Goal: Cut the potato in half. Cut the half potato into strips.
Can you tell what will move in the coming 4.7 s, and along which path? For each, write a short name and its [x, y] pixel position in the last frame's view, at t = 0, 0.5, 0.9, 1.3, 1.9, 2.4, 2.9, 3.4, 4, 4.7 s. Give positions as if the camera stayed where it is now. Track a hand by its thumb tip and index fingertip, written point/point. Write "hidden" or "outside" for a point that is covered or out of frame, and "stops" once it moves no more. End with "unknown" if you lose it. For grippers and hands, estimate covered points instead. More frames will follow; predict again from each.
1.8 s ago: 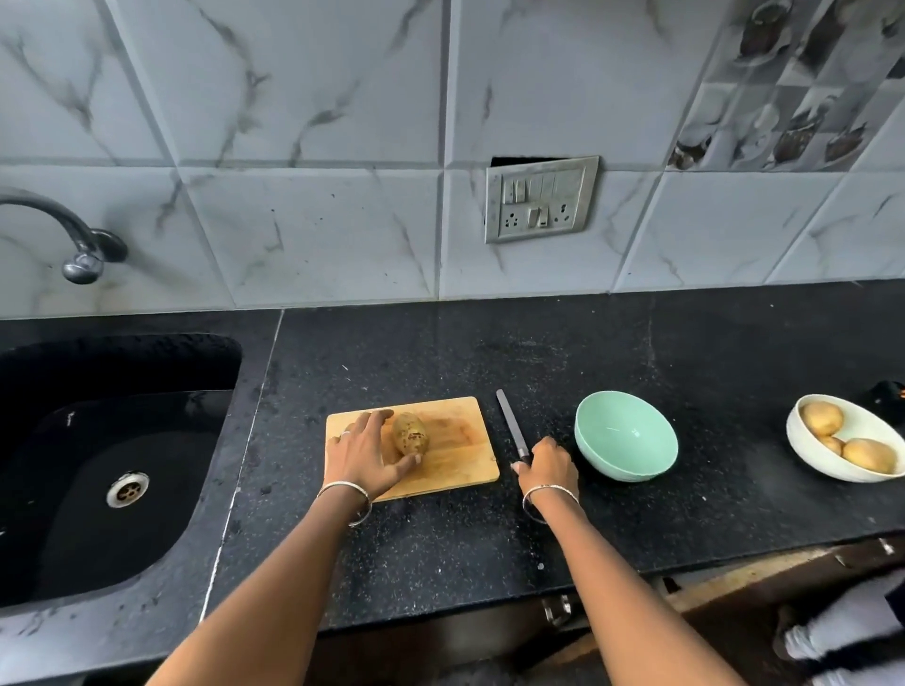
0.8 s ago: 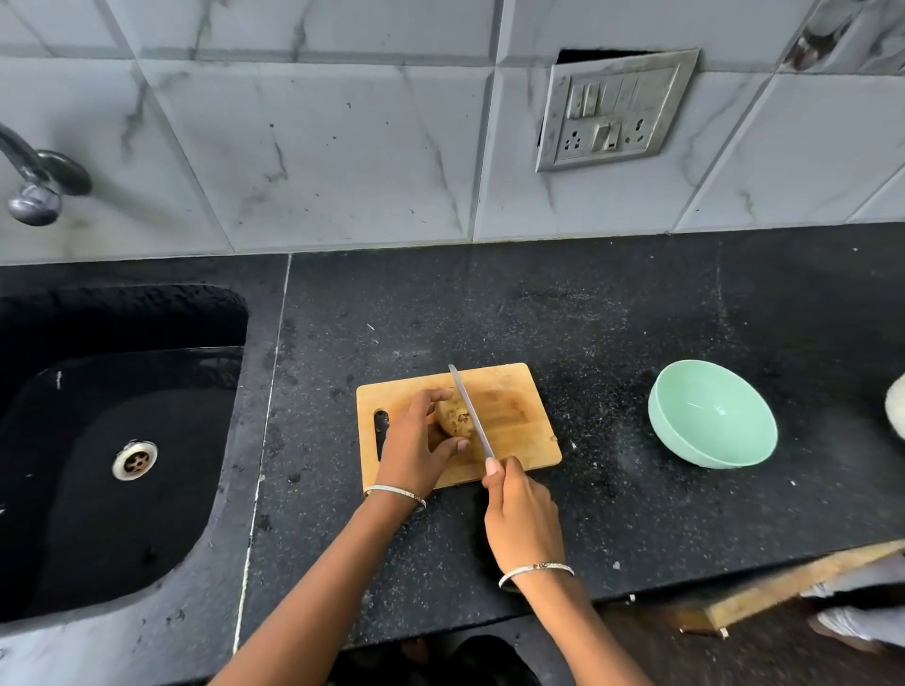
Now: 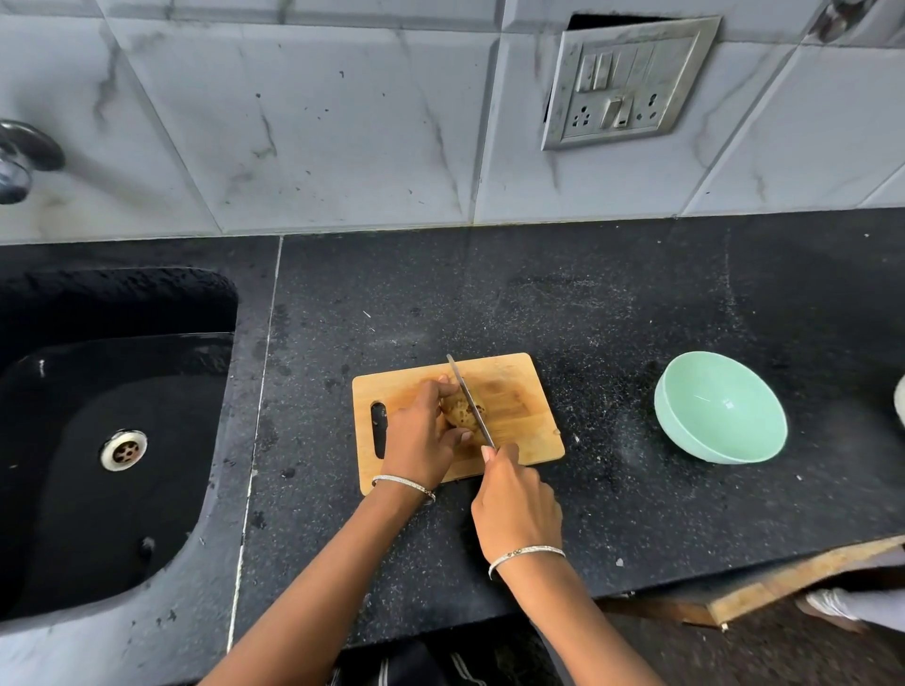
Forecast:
steel kitchen knife: [477, 414] [475, 407] [467, 401] [468, 410] [471, 440] [537, 371] [482, 361] [499, 338] [467, 399] [460, 404]
yellow-brown potato: [461, 410] [462, 408] [460, 409] [459, 410] [442, 391] [440, 393] [436, 397] [442, 405] [442, 405] [443, 412]
yellow-brown potato half: hidden hidden hidden hidden [474, 390] [474, 390] [468, 394] [508, 374] [506, 391] [506, 391]
left hand: [466, 434]/[454, 391] [464, 428]/[451, 386] [458, 429]/[452, 387] [460, 429]/[450, 387] [449, 415]/[437, 375] [457, 427]/[438, 372] [451, 431]/[437, 376] [454, 431]/[450, 375] [452, 434]/[445, 383] [449, 430]/[448, 390]
right hand: [487, 446]/[497, 457] [484, 435]/[493, 451] [472, 428]/[479, 440] [474, 438]/[486, 449] [477, 465]/[487, 474] [507, 412]/[530, 426] [455, 414]/[484, 405] [501, 390]/[520, 363] [486, 423]/[480, 452] [469, 428]/[470, 457]

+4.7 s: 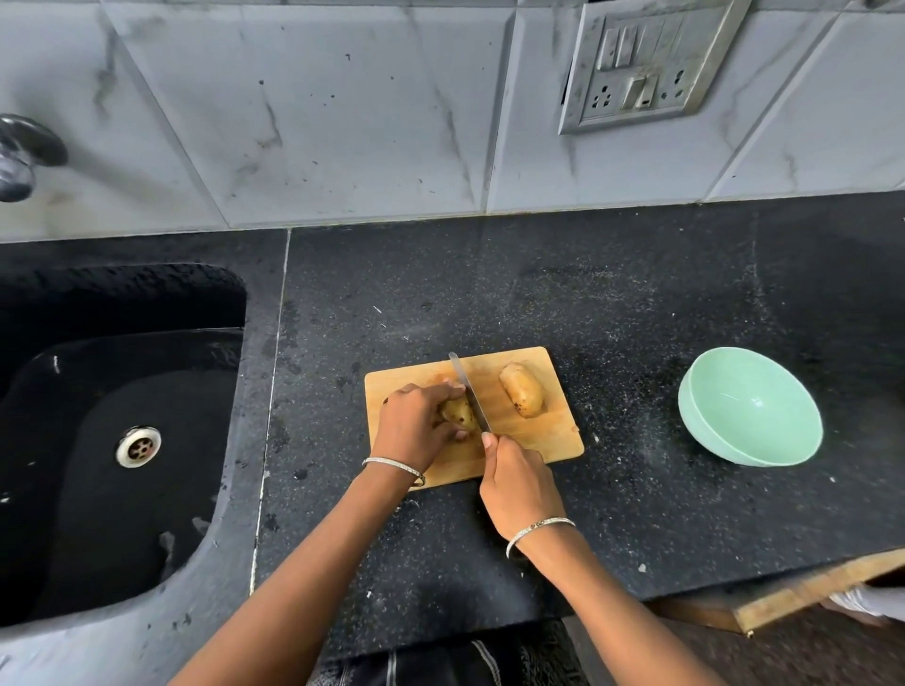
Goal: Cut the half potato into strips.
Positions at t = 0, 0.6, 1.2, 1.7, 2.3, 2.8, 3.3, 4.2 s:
steel kitchen knife: [475, 405] [481, 435] [522, 449] [480, 418] [469, 406] [483, 448] [475, 417] [462, 400]
right hand: [484, 429]/[486, 458] [494, 464]/[495, 480] [551, 475]/[549, 502] [495, 441]/[499, 477] [475, 432]/[484, 449] [491, 477]/[503, 494] [490, 439]/[498, 468] [469, 420]/[476, 443]

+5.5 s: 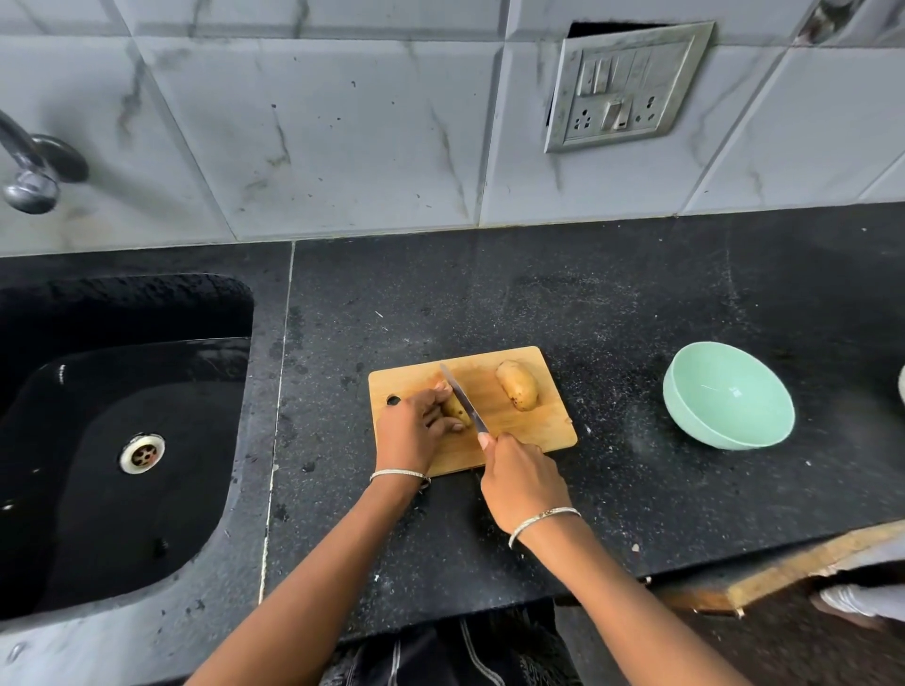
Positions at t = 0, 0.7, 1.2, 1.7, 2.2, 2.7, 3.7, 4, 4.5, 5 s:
steel kitchen knife: [471, 410] [459, 407] [490, 449] [471, 410] [467, 419] [458, 407] [466, 417] [463, 423] [456, 419] [462, 431]
right hand: [485, 430]/[494, 457] [460, 426]/[473, 441] [512, 470]/[527, 495] [487, 427]/[497, 454] [475, 438]/[487, 455] [460, 429]/[474, 444] [479, 440]/[490, 459] [475, 445]/[487, 460] [464, 440]/[477, 449] [468, 453]/[484, 462]

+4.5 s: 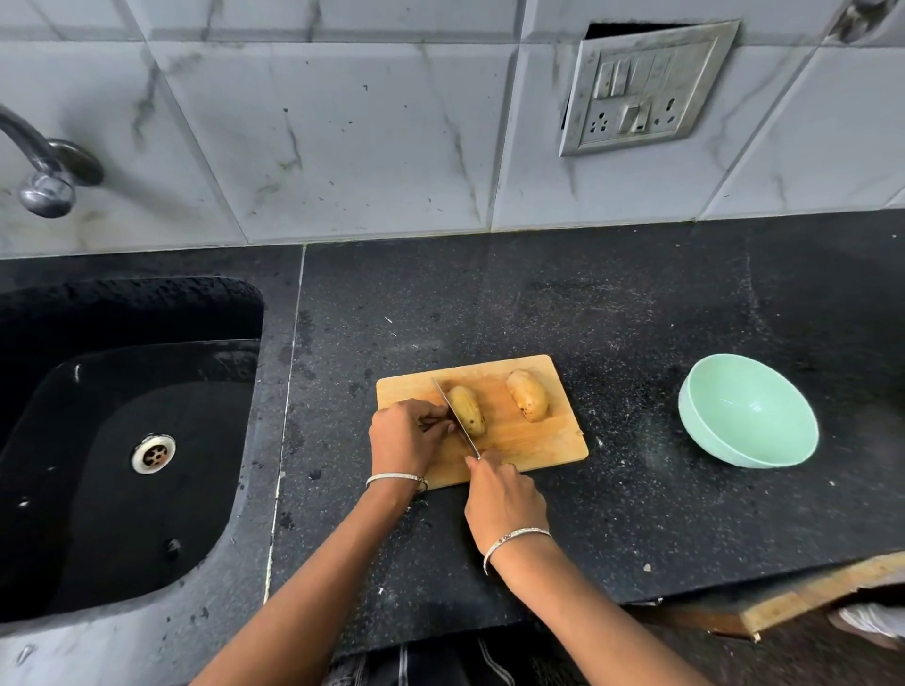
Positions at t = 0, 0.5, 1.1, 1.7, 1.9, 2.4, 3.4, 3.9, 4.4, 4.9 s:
steel kitchen knife: [464, 430] [470, 441] [502, 469] [542, 435] [525, 442] [499, 421] [493, 422] [512, 436] [498, 427] [490, 424]
left hand: [452, 424]/[449, 411] [454, 424]/[450, 411] [455, 425]/[448, 409] [455, 417]/[482, 400] [470, 423]/[472, 390] [481, 423]/[477, 394] [481, 417]/[475, 400] [482, 420]/[475, 401] [474, 429]/[473, 403] [475, 428]/[471, 402]
right hand: [471, 452]/[484, 461] [475, 465]/[492, 474] [527, 490]/[544, 516] [563, 462]/[563, 499] [543, 469]/[542, 501] [516, 447]/[521, 470] [503, 442]/[511, 465] [532, 450]/[542, 476] [513, 445]/[523, 471] [495, 447]/[506, 470]

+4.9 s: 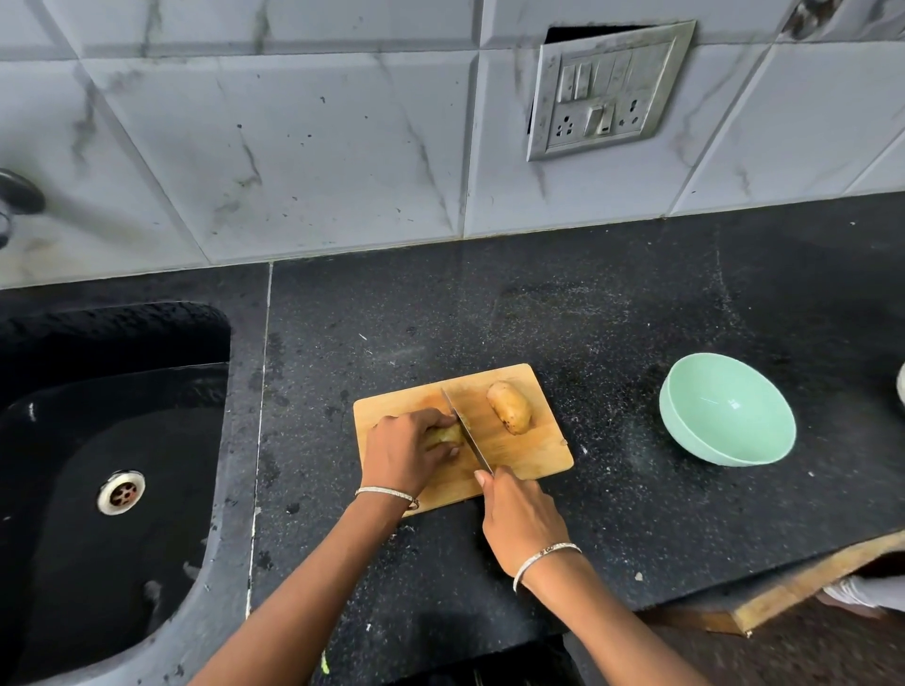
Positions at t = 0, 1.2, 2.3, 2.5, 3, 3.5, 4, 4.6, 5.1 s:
steel kitchen knife: [472, 441] [488, 464] [470, 443] [466, 444] [466, 447] [467, 444] [466, 451] [477, 462] [524, 439]
right hand: [479, 466]/[491, 487] [502, 487]/[516, 505] [483, 459]/[496, 479] [472, 462]/[485, 479] [471, 472]/[487, 487] [475, 459]/[490, 480] [472, 471]/[483, 490] [489, 483]/[505, 503] [547, 457]/[554, 494]

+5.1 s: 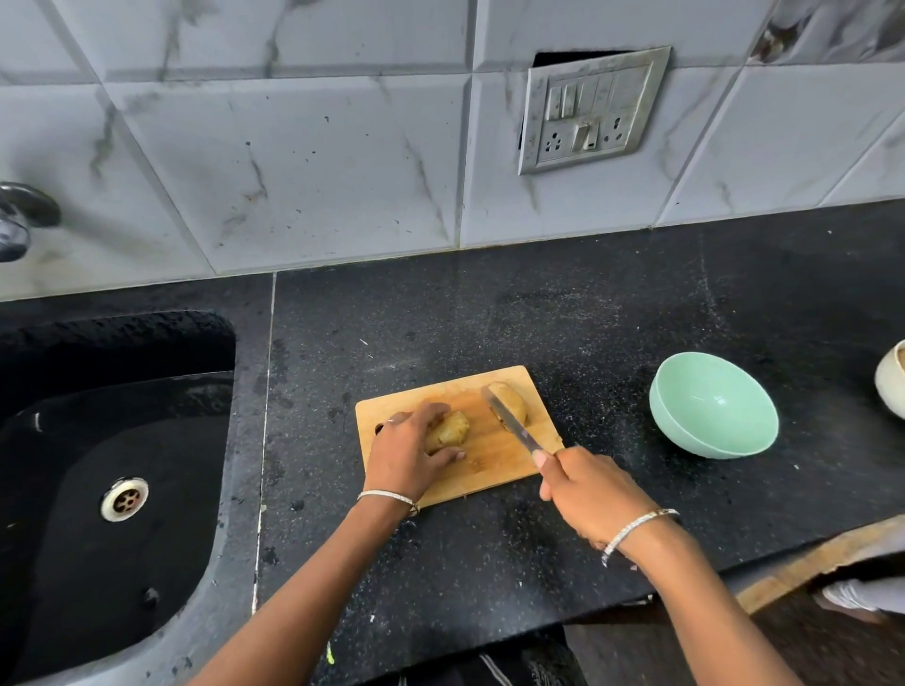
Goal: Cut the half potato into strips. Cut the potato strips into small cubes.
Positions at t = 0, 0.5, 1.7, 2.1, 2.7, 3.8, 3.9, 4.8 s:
steel kitchen knife: [520, 433] [503, 447] [475, 442] [465, 434] [469, 437] stops
right hand: [542, 448]/[550, 485] [518, 465]/[528, 497] [487, 468]/[495, 499] [472, 457]/[481, 480] [483, 457]/[491, 485] [489, 456]/[498, 482] [488, 459]/[497, 484] [480, 463]/[490, 485]

